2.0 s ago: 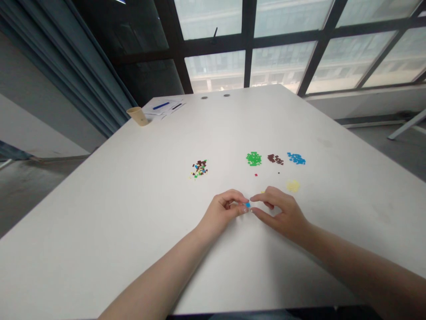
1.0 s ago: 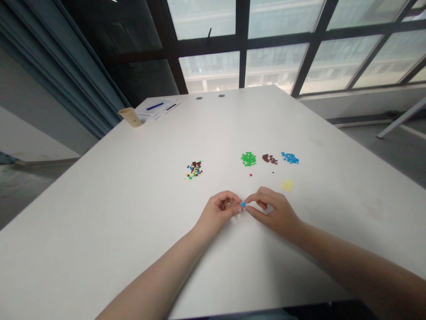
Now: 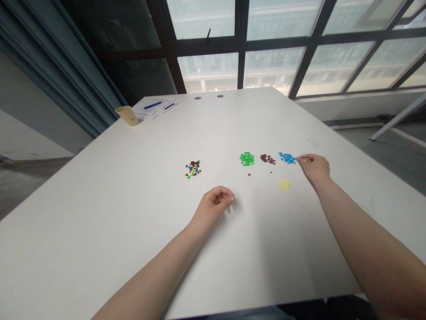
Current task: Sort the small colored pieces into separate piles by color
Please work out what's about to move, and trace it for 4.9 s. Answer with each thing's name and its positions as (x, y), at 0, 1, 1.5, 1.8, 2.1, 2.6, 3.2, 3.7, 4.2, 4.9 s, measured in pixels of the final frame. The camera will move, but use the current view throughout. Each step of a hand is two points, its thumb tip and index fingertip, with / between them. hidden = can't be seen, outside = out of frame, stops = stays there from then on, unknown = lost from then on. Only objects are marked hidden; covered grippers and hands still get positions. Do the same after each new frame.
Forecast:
small green piece: (189, 177) (189, 177) (201, 177) (208, 177) (231, 195) (231, 197) (239, 205) (260, 164) hidden hidden
left hand: (237, 197)/(233, 198) (182, 176)/(186, 174) (189, 177)/(192, 176) (208, 177)/(207, 178) (231, 194)/(228, 197) (230, 197)/(231, 198) (238, 203)/(242, 201) (238, 200)/(237, 200) (240, 200)/(239, 201) (183, 181)/(185, 180)
right hand: (298, 159)/(300, 159) (290, 160)/(285, 157) (268, 176)/(262, 174) (266, 179)/(260, 178) (265, 181)/(259, 179) (264, 182)/(258, 181) (243, 208)/(238, 205) (263, 165)/(260, 164) (258, 162)/(259, 166) (251, 200)/(251, 208)

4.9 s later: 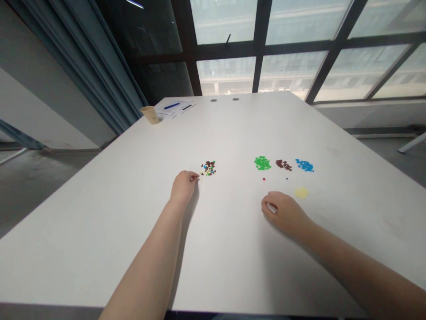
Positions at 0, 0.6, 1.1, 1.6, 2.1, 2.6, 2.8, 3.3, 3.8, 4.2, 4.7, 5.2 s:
small pale yellow piece: hidden (239, 188) (254, 204) (257, 210) (282, 184) hidden hidden hidden hidden hidden hidden hidden
left hand: (198, 179)/(200, 179) (240, 190)/(239, 184) (255, 204)/(256, 201) (259, 210)/(255, 203) (256, 206)/(253, 202) (256, 208)/(255, 205) (257, 208)/(256, 205) (207, 170)/(207, 166) (196, 179)/(198, 178) (218, 178)/(217, 177) (257, 208)/(251, 203) (255, 207)/(253, 204)
right hand: (265, 205)/(265, 213) (265, 207)/(265, 215) (266, 209)/(263, 211) (262, 213)/(257, 210) (284, 184)/(284, 185) (302, 184)/(301, 187) (303, 184)/(302, 187) (309, 182)/(301, 184) (279, 205)/(271, 209) (273, 213)/(268, 217) (271, 215)/(264, 217) (270, 215)/(262, 217)

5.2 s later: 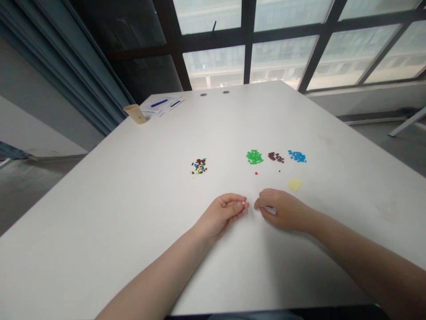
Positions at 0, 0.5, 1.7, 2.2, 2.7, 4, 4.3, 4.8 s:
small pale yellow piece: (244, 204) (243, 204) (277, 173) hidden hidden hidden hidden hidden
small pale yellow piece: hidden hidden hidden hidden hidden (236, 193) (243, 200) (244, 202)
left hand: (246, 204)/(245, 200) (244, 203)/(245, 202) (247, 201)/(253, 204) (240, 194)/(251, 207) (195, 170)/(196, 166) (233, 195)/(229, 186) (239, 203)/(236, 197) (241, 204)/(233, 203)
right hand: (263, 209)/(256, 212) (263, 207)/(256, 211) (280, 175)/(276, 175) (289, 176)/(286, 178) (282, 179)/(279, 181) (259, 201)/(263, 209) (257, 204)/(261, 210) (258, 207)/(260, 211)

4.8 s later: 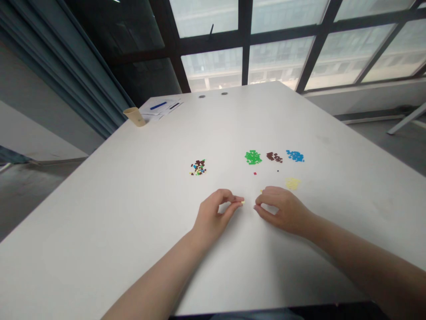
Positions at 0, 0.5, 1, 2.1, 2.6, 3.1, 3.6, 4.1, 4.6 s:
small pale yellow piece: (243, 203) (249, 209) (254, 204) (290, 178) hidden hidden hidden hidden hidden
small brown piece: (192, 174) (192, 174) (192, 174) (192, 174) (192, 174) (192, 174) (207, 183) (226, 194) (248, 207)
left hand: (240, 204)/(232, 203) (245, 209)/(236, 206) (238, 201)/(236, 201) (234, 199)/(236, 201) (234, 200)/(236, 202) (226, 191)/(227, 192) (192, 177)/(194, 173) (192, 177)/(196, 175) (247, 204)/(248, 205)
right hand: (257, 207)/(259, 211) (255, 211)/(252, 208) (258, 205)/(254, 205) (293, 177)/(291, 179) (299, 177)/(289, 181) (302, 175)/(292, 177) (263, 220)/(272, 223) (258, 220)/(269, 221) (259, 217)/(266, 221)

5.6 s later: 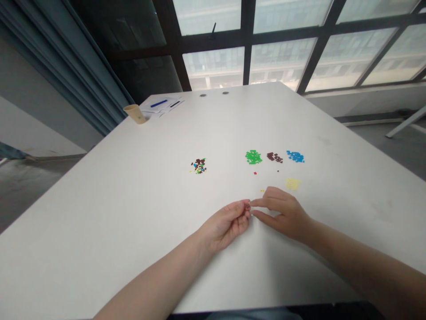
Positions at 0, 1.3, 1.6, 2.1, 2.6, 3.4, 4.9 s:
small brown piece: (249, 207) (277, 159) hidden hidden hidden hidden hidden
small bright yellow piece: hidden hidden hidden hidden (198, 169) (244, 204) hidden
left hand: (245, 203)/(249, 204) (238, 195)/(242, 196) (190, 172)/(195, 164) (188, 175)/(192, 174) (201, 172)/(200, 167) (243, 203)/(245, 194) (180, 174)/(183, 169)
right hand: (256, 212)/(251, 208) (282, 159)/(276, 159) (257, 212)/(252, 218) (251, 219)/(246, 224) (249, 222)/(243, 226) (254, 211)/(250, 207) (264, 206)/(275, 214)

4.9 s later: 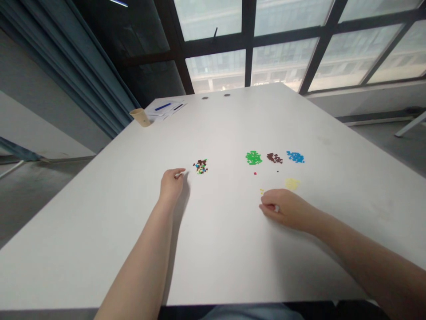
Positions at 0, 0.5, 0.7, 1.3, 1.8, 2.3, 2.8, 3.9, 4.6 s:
small pale yellow piece: hidden hidden hidden (240, 204) (246, 210) (257, 198) hidden hidden hidden
left hand: (182, 174)/(185, 170) (188, 175)/(192, 175) (198, 174)/(202, 174) (239, 207)/(239, 202) (244, 212)/(243, 209) (241, 207)/(240, 204) (237, 204)/(240, 194) (224, 188)/(224, 180) (224, 188)/(224, 180)
right hand: (263, 206)/(274, 214) (255, 224)/(267, 228) (254, 224)/(266, 227) (253, 219)/(266, 224) (255, 213)/(249, 212) (262, 198)/(258, 200) (287, 179)/(286, 181) (282, 176)/(275, 176) (294, 176)/(284, 181)

